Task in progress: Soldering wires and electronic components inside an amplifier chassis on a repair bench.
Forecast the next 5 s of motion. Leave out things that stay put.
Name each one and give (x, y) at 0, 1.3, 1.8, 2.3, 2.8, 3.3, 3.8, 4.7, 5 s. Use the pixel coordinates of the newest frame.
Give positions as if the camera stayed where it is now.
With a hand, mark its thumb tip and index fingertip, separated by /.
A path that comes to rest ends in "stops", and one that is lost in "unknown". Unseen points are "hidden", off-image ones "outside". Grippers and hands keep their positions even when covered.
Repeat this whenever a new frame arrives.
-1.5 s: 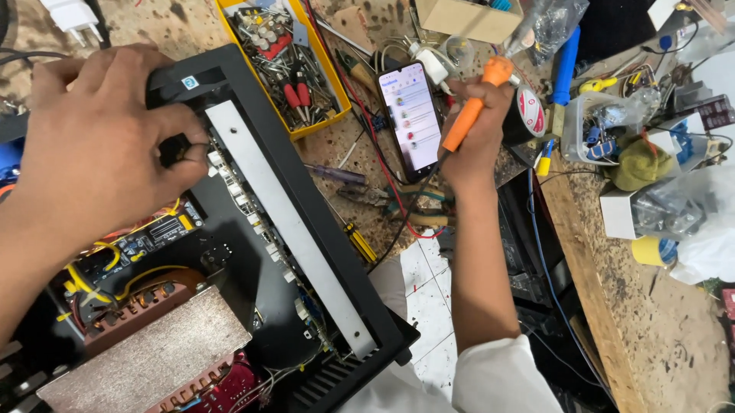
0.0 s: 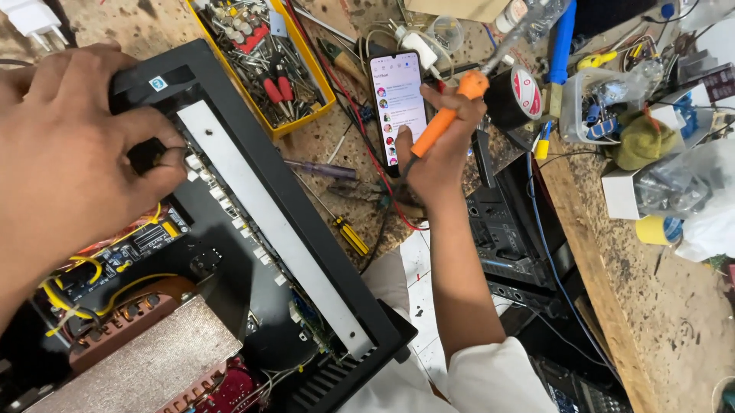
orange-handled soldering iron: (472, 87) (478, 119) (476, 117) (491, 126) (529, 174) (518, 200) (520, 219) (509, 317) (505, 311)
left hand: (159, 142)/(157, 130) (154, 139)/(152, 132) (155, 137)/(152, 130) (154, 136)/(153, 121) (151, 140)/(151, 125) (155, 149)/(151, 133) (146, 140)/(141, 128) (146, 147)/(137, 126) (146, 147)/(139, 132)
right hand: (412, 132)/(440, 98) (432, 166)/(446, 137) (431, 165)/(450, 144) (446, 174)/(465, 148) (468, 197)/(505, 196) (463, 228)/(498, 230) (462, 245)/(500, 248) (433, 349)/(489, 361) (431, 346)/(483, 352)

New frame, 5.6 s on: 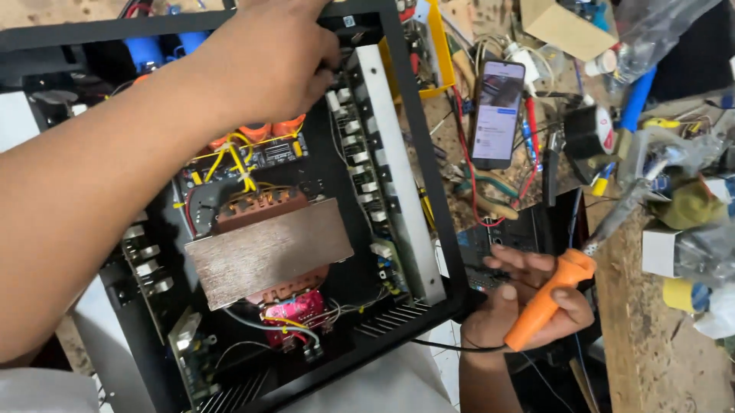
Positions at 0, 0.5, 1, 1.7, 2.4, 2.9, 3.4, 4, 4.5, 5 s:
orange-handled soldering iron: (577, 265) (570, 264) (566, 262) stops
left hand: (321, 75)/(326, 67) (328, 74)/(325, 62) (316, 92)/(322, 87) (307, 81)/(309, 79) (310, 94)/(324, 80) (316, 80)/(318, 75) (312, 68)/(312, 76) (312, 80)/(317, 77) (309, 81)/(325, 77) (310, 101)/(325, 70)

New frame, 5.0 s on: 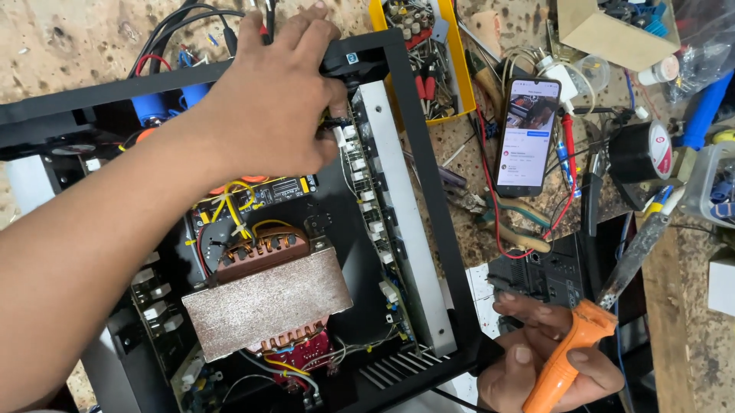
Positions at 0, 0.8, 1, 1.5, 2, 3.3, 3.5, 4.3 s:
left hand: (313, 139)/(328, 106) (308, 123)/(328, 111) (308, 126)/(332, 108) (306, 127)/(330, 111) (295, 121)/(335, 106) (302, 124)/(320, 104) (305, 120)/(321, 98) (304, 102)/(322, 90)

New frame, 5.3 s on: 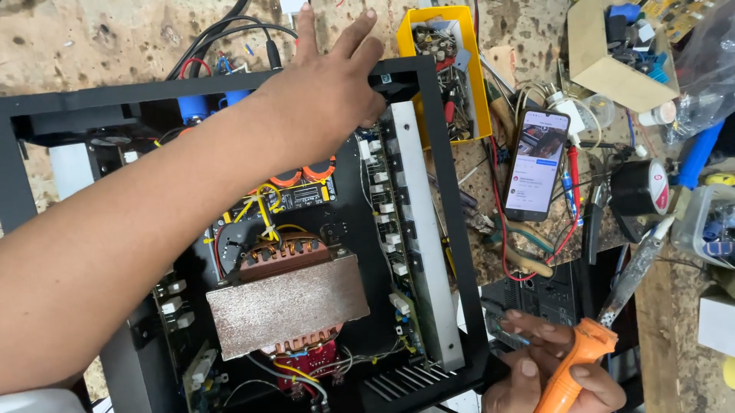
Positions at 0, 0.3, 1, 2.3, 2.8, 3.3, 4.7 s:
left hand: (345, 116)/(360, 109) (342, 103)/(347, 104) (332, 115)/(355, 120) (350, 96)/(354, 97) (336, 106)/(358, 112) (349, 114)/(360, 118) (355, 127)/(365, 117)
right hand: (532, 357)/(585, 368) (529, 360)/(578, 364) (530, 355)/(582, 367) (523, 363)/(543, 333) (525, 355)/(580, 365) (529, 359)/(583, 375) (525, 364)/(579, 376)

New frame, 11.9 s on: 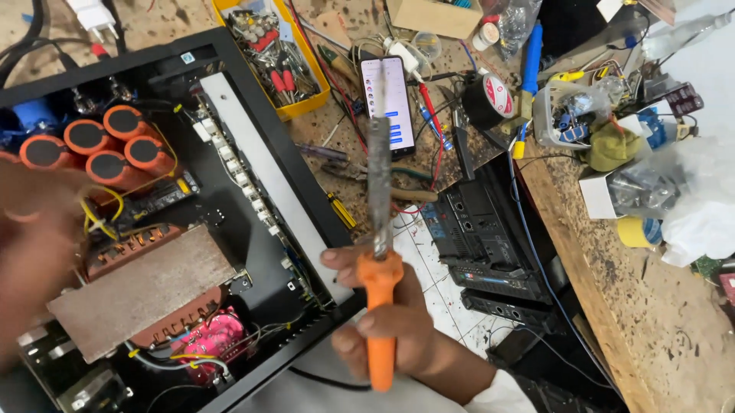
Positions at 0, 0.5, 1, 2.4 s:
orange-handled soldering iron: (380, 264) (266, 267) (366, 228) (263, 71)
thin silver solder wire: hidden (156, 288) outside hidden
right hand: (338, 325)/(367, 320) (255, 347)/(258, 348) (357, 286)/(366, 234) (261, 46)/(298, 53)

